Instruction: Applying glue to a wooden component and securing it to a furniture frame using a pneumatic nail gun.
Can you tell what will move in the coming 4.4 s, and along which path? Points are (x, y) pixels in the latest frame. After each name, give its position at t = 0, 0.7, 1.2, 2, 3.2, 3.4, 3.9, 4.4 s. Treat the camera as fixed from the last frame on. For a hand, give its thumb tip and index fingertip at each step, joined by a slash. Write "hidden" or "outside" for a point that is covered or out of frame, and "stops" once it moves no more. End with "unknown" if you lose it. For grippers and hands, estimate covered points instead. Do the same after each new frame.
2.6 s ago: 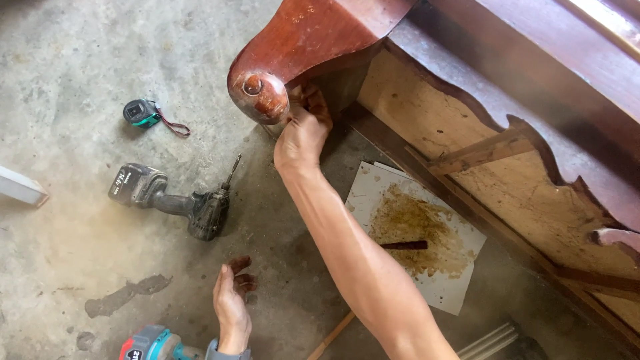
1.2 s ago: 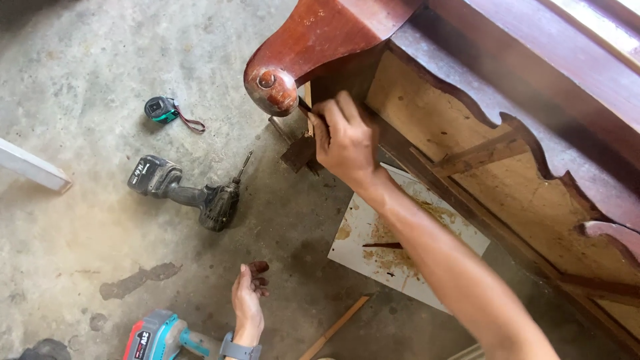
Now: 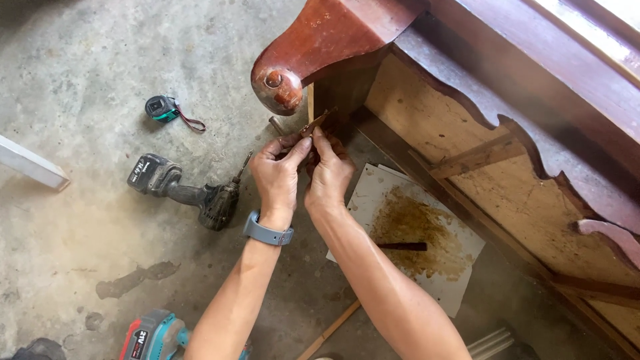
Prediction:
small dark wooden piece: (314, 124) (291, 125) (302, 118) (324, 103) hidden hidden hidden hidden
left hand: (307, 144)/(300, 140) (292, 96)/(293, 99) (277, 67)/(291, 73) (303, 102)/(301, 110) (324, 72)/(305, 63) (327, 69)/(301, 62) (329, 78)/(307, 67) (330, 89)/(311, 77)
right hand: (315, 127)/(316, 133) (319, 121)/(317, 126) (347, 180)/(345, 175) (362, 233)/(354, 232) (337, 75)/(344, 66) (340, 79)/(349, 69) (346, 89)/(353, 78) (358, 106)/(367, 93)

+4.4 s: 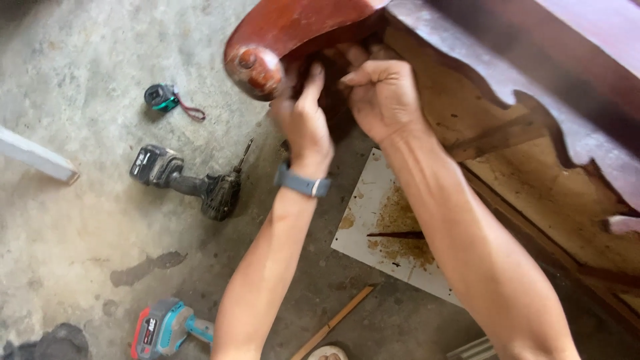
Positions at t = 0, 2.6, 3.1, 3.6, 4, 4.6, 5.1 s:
black pneumatic nail gun with air hose: hidden (473, 345) (432, 319) (408, 202) (335, 132) (319, 118) (349, 120)
left hand: (317, 67)/(299, 55) (276, 22)/outside (297, 23)/outside (288, 26)/outside (294, 36)/outside (313, 53)/outside (307, 35)/outside
right hand: (351, 85)/(360, 70) (487, 348)/(489, 332) (438, 341)/(438, 333) (409, 201)/(400, 214) (340, 131)/(343, 143) (324, 124)/(320, 123) (338, 117)/(340, 146)

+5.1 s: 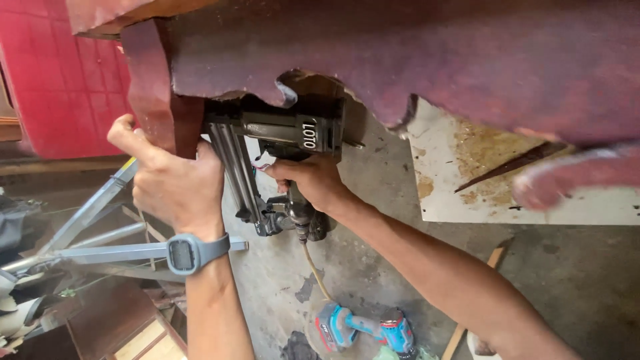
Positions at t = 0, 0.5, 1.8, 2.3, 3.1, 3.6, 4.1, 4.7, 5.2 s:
black pneumatic nail gun with air hose: (278, 160) (271, 164) (275, 164) (270, 166) (276, 155) (266, 155) (267, 153) (270, 179) (285, 187)
left hand: (188, 146)/(137, 127) (203, 137)/(125, 118) (156, 174)/(63, 150) (150, 173)/(62, 153) (132, 171)/(70, 146) (130, 166)/(74, 146) (133, 162)/(75, 150) (113, 165)/(59, 163) (115, 156)/(59, 153)
right hand: (265, 167)/(285, 187) (269, 168)/(277, 181) (272, 177)/(278, 191) (270, 179)/(275, 194) (270, 171)/(279, 181) (260, 170)/(268, 179) (262, 168)/(272, 181) (267, 190)/(275, 201) (287, 200)/(299, 208)

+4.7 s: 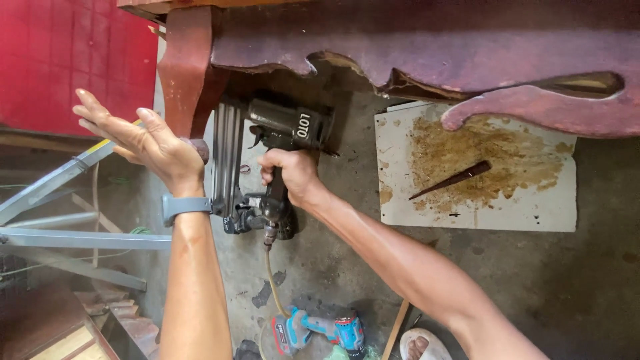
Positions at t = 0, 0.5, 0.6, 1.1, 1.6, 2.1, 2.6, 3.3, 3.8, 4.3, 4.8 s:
black pneumatic nail gun with air hose: (266, 150) (277, 160) (301, 173) (346, 205) (338, 214) (340, 224) (330, 169) (273, 139) (266, 144) (260, 150) (262, 144)
left hand: (134, 110)/(82, 100) (139, 102)/(86, 90) (158, 121)/(101, 100) (316, 268)/(293, 231) (316, 307)/(275, 269) (328, 348)/(330, 290) (140, 126)/(110, 101) (141, 89)/(118, 79) (139, 92)/(114, 82) (138, 89)/(100, 81) (129, 95)/(91, 87)
right hand: (261, 160)/(267, 169) (276, 173)/(285, 180) (298, 180)/(308, 186) (343, 190)/(350, 208) (338, 201)/(346, 217) (337, 219)/(345, 228) (320, 170)/(336, 185) (262, 153)/(274, 168) (251, 162)/(259, 178) (247, 165)/(253, 181) (253, 158)/(254, 173)

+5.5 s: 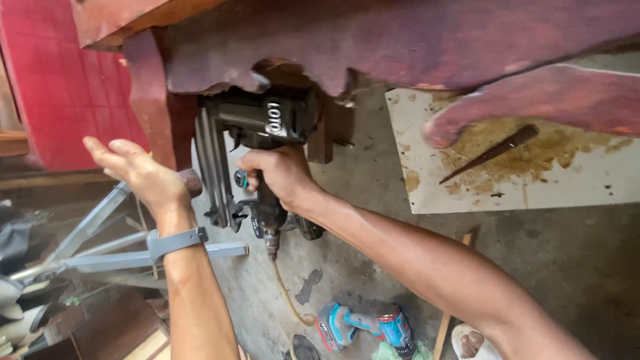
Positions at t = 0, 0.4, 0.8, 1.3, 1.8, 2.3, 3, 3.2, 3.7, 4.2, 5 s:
black pneumatic nail gun with air hose: (252, 148) (252, 143) (254, 142) (259, 159) (256, 161) (257, 160) (257, 150) (256, 149) (258, 147) (254, 150) (252, 149)
left hand: (111, 142)/(86, 139) (112, 141)/(88, 137) (112, 143)/(83, 141) (111, 150)/(87, 145) (111, 153)/(80, 150) (108, 157)/(69, 157) (106, 158)/(71, 159) (108, 158)/(71, 157) (108, 156)/(73, 156) (107, 158)/(73, 158) (109, 156)/(78, 155)
right hand: (240, 161)/(251, 168) (241, 161)/(253, 169) (244, 160)/(256, 168) (264, 170)/(269, 171) (264, 171)/(241, 165) (263, 170)/(266, 168) (265, 157)/(274, 152) (265, 157)/(275, 152) (266, 154)/(270, 151) (262, 155)/(273, 155) (263, 152)/(266, 148)

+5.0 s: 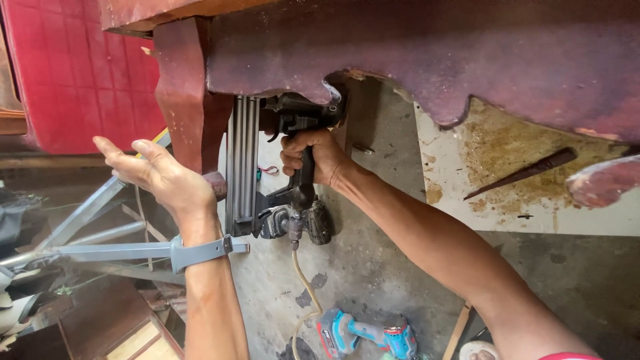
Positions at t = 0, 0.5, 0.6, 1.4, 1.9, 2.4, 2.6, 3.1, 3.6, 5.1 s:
black pneumatic nail gun with air hose: (280, 146) (279, 160) (280, 160) (279, 176) (284, 170) (277, 168) (276, 169) (279, 154) (283, 147) (508, 251)
left hand: (133, 145)/(97, 141) (132, 145)/(97, 142) (132, 144)/(97, 142) (131, 148)/(94, 146) (130, 149)/(94, 145) (129, 150)/(92, 147) (129, 152)/(92, 149) (126, 150)/(91, 151) (127, 151)/(92, 148) (206, 187)/(128, 111)
right hand: (292, 151)/(295, 147) (292, 171)/(294, 170) (292, 172)/(299, 172) (286, 186)/(294, 187) (293, 176)/(304, 174) (283, 179)/(299, 176) (283, 179)/(269, 168) (287, 163)/(301, 163) (288, 154)/(304, 153) (504, 259)/(517, 269)

